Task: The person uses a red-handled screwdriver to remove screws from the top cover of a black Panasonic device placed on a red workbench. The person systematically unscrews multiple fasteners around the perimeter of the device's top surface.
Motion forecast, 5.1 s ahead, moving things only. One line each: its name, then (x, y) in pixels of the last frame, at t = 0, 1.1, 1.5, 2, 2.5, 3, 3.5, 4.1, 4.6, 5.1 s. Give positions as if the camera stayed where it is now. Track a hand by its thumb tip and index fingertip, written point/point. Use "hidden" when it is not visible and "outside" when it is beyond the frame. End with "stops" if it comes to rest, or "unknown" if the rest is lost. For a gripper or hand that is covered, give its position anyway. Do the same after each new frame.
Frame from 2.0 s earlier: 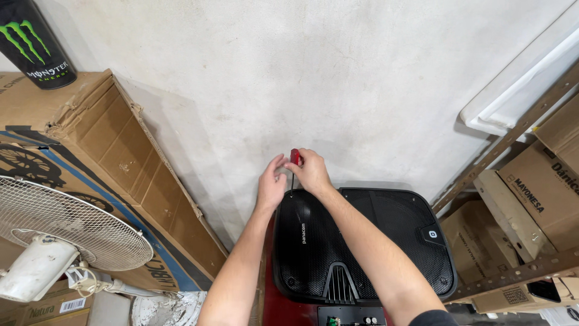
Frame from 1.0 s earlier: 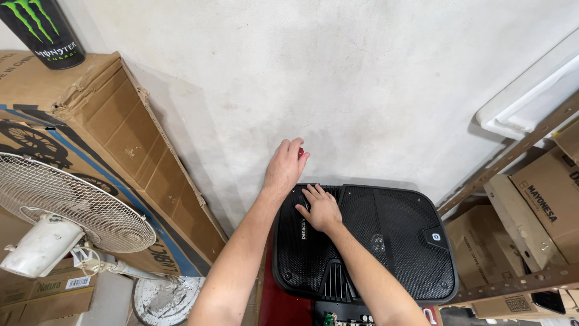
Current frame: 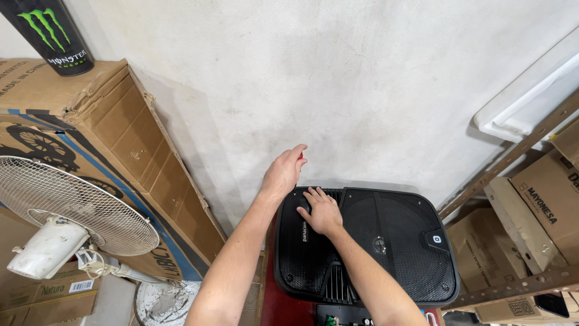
left hand: (306, 160)/(305, 148) (307, 163)/(304, 146) (309, 164)/(297, 163) (304, 166)/(306, 145) (297, 161)/(301, 141) (305, 160)/(299, 146) (309, 163)/(298, 156) (305, 162)/(310, 151) (309, 168)/(302, 157) (308, 164)/(306, 151)

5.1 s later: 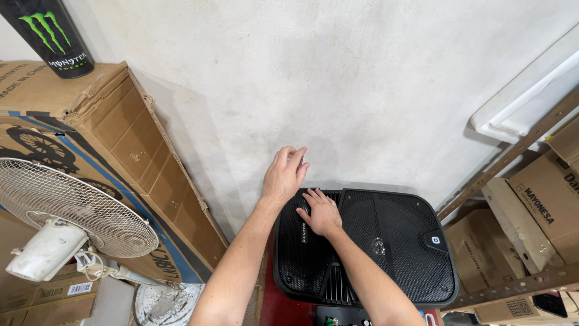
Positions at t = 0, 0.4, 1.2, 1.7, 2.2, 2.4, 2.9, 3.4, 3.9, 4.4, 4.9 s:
red-handled screwdriver: (301, 163) (303, 160) (298, 157) (300, 161) (300, 162) (300, 160) (300, 162) (296, 161) (294, 161) (294, 174) (310, 201)
small black screw: hidden hidden hidden hidden hidden hidden hidden hidden hidden (340, 206) (353, 229)
left hand: (307, 164)/(305, 151) (307, 163)/(306, 154) (298, 159)/(301, 151) (303, 163)/(301, 156) (303, 164)/(304, 155) (300, 164)/(305, 153) (304, 165)/(304, 154) (296, 165)/(299, 149) (295, 162)/(293, 145) (282, 167)/(272, 153) (296, 194)/(284, 180)
right hand: (298, 209)/(302, 195) (298, 209)/(302, 195) (298, 210)/(302, 196) (298, 210)/(303, 196) (297, 210)/(303, 196) (297, 210)/(302, 196) (297, 210)/(302, 196) (297, 210)/(302, 196) (304, 205)/(306, 195) (348, 207)/(342, 207) (356, 228)/(354, 227)

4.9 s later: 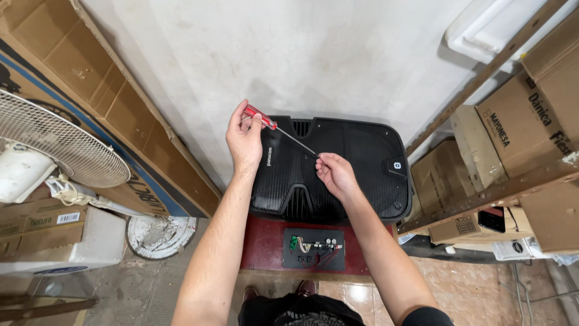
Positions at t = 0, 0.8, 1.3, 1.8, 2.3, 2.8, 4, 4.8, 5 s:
red-handled screwdriver: (271, 125) (218, 227) (217, 255) (216, 257) (217, 256) (218, 252) (249, 223) (335, 111) (333, 97)
small black screw: (318, 157) (264, 243) (266, 262) (265, 263) (263, 266) (265, 265) hidden hidden hidden
left hand: (257, 117)/(244, 102) (212, 216)/(204, 200) (215, 245)/(209, 228) (214, 248)/(207, 232) (215, 248)/(209, 231) (217, 244)/(211, 228) (247, 212)/(243, 193) (335, 106)/(342, 87) (334, 93)/(339, 76)
right hand: (321, 155)/(320, 155) (265, 249)/(264, 243) (265, 262)/(263, 259) (265, 262)/(264, 258) (264, 266)/(262, 263) (268, 262)/(266, 260) (274, 247)/(266, 245) (331, 138)/(329, 132) (329, 127)/(327, 122)

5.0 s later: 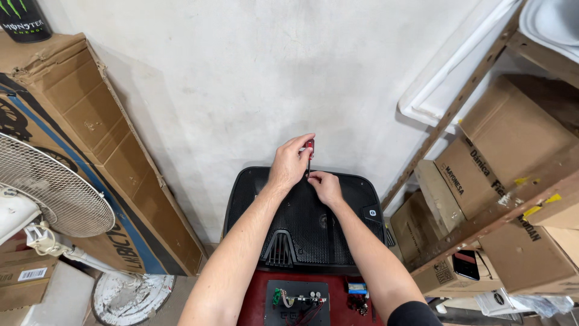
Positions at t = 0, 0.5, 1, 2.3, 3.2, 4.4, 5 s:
red-handled screwdriver: (309, 152) (311, 139) (308, 141) (303, 161) stops
left hand: (311, 149)/(314, 135) (311, 139)/(316, 127) (309, 140)/(314, 128) (311, 134)/(307, 138) (309, 140)/(310, 138) (309, 139)/(307, 135) (313, 136)/(302, 139)

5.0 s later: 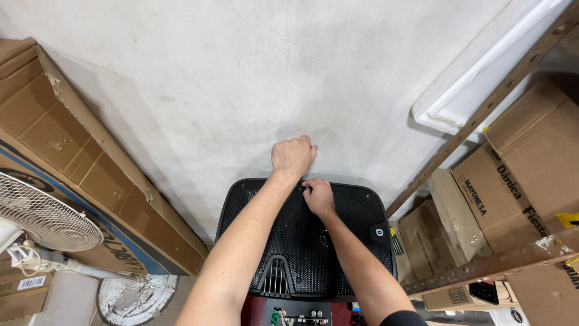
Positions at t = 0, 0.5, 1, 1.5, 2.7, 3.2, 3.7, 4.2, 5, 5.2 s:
left hand: (314, 148)/(302, 151) (310, 159)/(317, 156) (320, 148)/(310, 148) (323, 153)/(315, 151) (329, 156)/(318, 149) (321, 148)/(311, 150) (322, 155)/(315, 153) (325, 149)/(308, 156) (323, 154)/(313, 152) (317, 149)/(304, 155)

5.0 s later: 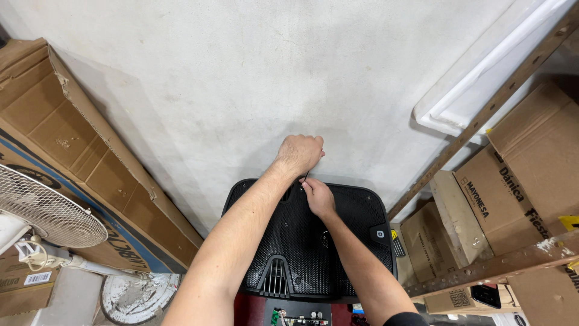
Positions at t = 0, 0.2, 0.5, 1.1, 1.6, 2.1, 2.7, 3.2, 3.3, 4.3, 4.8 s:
red-handled screwdriver: (305, 177) (302, 177) (315, 148) (309, 174) (309, 172) (305, 170) (303, 166) (305, 162) (304, 163) (307, 155) (305, 160)
left hand: (323, 152)/(313, 149) (317, 146)/(304, 152) (321, 150)/(310, 149) (317, 213)/(299, 191) (313, 210)/(299, 194) stops
right hand: (303, 181)/(299, 182) (302, 181)/(299, 180) (315, 174)/(310, 171) (300, 150)/(321, 156) (306, 160)/(311, 158) (295, 138)/(302, 156) (301, 147)/(301, 161) (309, 149)/(302, 161) (301, 146)/(301, 158) (316, 147)/(307, 150) (315, 147)/(303, 153)

